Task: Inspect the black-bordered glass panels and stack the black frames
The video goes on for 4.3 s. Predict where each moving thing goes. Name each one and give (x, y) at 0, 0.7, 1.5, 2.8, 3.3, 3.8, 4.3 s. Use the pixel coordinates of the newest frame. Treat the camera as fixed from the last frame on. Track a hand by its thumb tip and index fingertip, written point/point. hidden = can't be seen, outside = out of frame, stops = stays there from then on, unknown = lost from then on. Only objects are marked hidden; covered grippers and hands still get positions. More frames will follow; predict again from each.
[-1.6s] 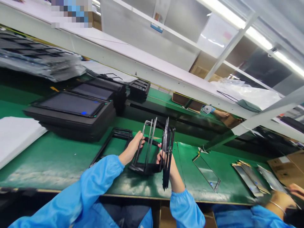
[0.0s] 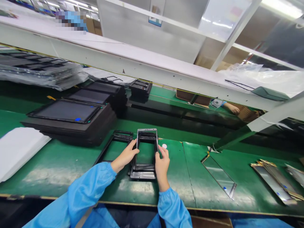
thin black frame: (145, 149) (164, 172) (178, 180) (186, 200) (196, 201) (191, 197) (184, 189)
black-bordered glass panel: (219, 177) (214, 178) (192, 200) hidden outside (213, 215) (199, 212)
left hand: (139, 149)/(141, 138) (157, 152)/(155, 142) (172, 165)/(173, 157) (176, 174)/(177, 176) (177, 164)/(175, 175) (181, 178)/(184, 171) (176, 171)/(177, 160)
right hand: (158, 152)/(157, 146) (204, 177)/(206, 171) (200, 194)/(203, 181) unknown

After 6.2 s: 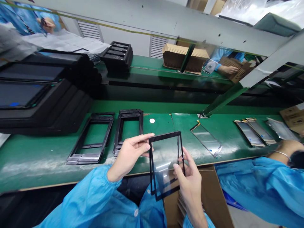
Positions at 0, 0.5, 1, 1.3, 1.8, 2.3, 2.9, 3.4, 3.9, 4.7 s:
thin black frame: (165, 163) (166, 163) (166, 168) (166, 177) (163, 175) (161, 165) (158, 166) (150, 172) (153, 178) (163, 169)
black-bordered glass panel: (167, 165) (167, 164) (166, 168) (166, 177) (163, 175) (161, 165) (158, 166) (150, 172) (153, 178) (163, 169)
left hand: (152, 144)/(153, 135) (153, 143)/(153, 134) (155, 147)/(155, 138) (153, 153)/(155, 145) (156, 166)/(165, 148) (149, 148)/(145, 143) (145, 146)/(143, 131) (162, 161)/(169, 162) (152, 152)/(155, 151) (148, 151)/(151, 145)
right hand: (176, 162)/(182, 149) (175, 162)/(182, 149) (182, 159)/(189, 144) (186, 150)/(182, 146) (166, 158)/(164, 155) (190, 152)/(183, 162) (187, 158)/(182, 154) (173, 162)/(169, 157) (179, 150)/(168, 161) (194, 156)/(185, 151)

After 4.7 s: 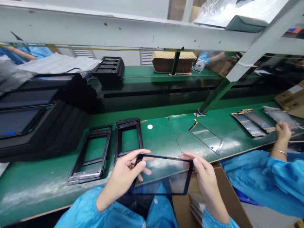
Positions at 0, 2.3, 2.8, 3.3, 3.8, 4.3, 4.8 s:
thin black frame: (162, 175) outside stops
black-bordered glass panel: (162, 175) outside stops
stack of black foam trays: (40, 115) outside outside outside outside hidden hidden
left hand: (146, 159)/(149, 152) outside outside outside outside outside unknown
right hand: (192, 156)/(184, 153) (77, 115)/(82, 116) (70, 115)/(78, 118) (55, 118)/(67, 116) (36, 124)/(45, 122) (20, 140)/(32, 129) unknown

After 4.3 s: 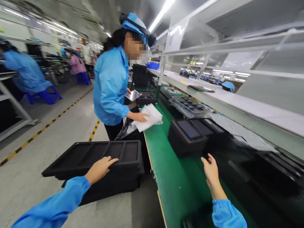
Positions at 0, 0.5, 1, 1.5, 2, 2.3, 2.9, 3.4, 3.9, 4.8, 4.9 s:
low stack of black frames: hidden outside outside (216, 224) outside outside outside stops
black foam tray: (97, 157) (161, 167) (218, 176) (217, 167) (217, 169) (220, 174) (223, 177) stops

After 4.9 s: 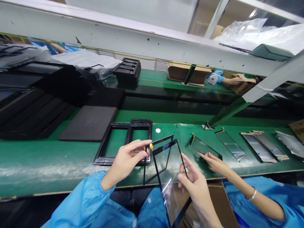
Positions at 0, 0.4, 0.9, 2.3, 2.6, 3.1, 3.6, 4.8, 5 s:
thin black frame: (158, 160) (159, 159) (166, 171) (165, 181) (165, 182) (162, 179) (161, 172) (167, 178) (168, 181)
black-bordered glass panel: (172, 182) (172, 182) (170, 172) (166, 179) (167, 180) (163, 179) (163, 171) (168, 177) (169, 180)
left hand: (148, 152)/(152, 143) (148, 151)/(151, 142) (154, 152)/(154, 141) (154, 161)/(156, 150) (154, 160)/(154, 152) (160, 167)/(165, 152) (153, 153)/(147, 147) (167, 158)/(171, 160) (166, 158)/(166, 160)
right hand: (178, 173)/(181, 154) (178, 174)/(181, 155) (177, 170)/(183, 155) (184, 156)/(180, 151) (185, 157)/(181, 155) (179, 162)/(172, 160) (193, 160)/(186, 169) (193, 162)/(182, 159) (196, 161)/(184, 162)

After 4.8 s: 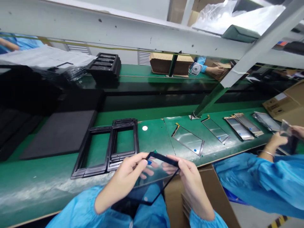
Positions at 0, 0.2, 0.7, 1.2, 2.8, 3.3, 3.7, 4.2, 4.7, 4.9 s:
thin black frame: (153, 178) (153, 181) (156, 185) (156, 174) (53, 138) stops
black-bordered glass panel: (153, 178) (153, 181) (156, 185) (156, 174) (53, 138) stops
thin black frame: hidden hidden hidden hidden hidden (122, 143) (118, 144) (146, 165) (149, 165) (148, 160)
black-bordered glass panel: (188, 140) (188, 140) (188, 140) (188, 140) (188, 140) (186, 154) (180, 161) (166, 176) (167, 177) (171, 175)
left hand: (150, 159)/(156, 159) (148, 159)/(151, 160) (148, 162)/(150, 157) (141, 158)/(139, 152) (36, 138)/(32, 132) (116, 129)/(115, 127) (111, 126)/(112, 121) (135, 153)/(138, 141) stops
right hand: (177, 157)/(167, 156) (180, 155)/(169, 159) (176, 157)/(167, 166) (186, 159)/(178, 153) (182, 146)/(182, 140) (181, 170)/(184, 157) unknown

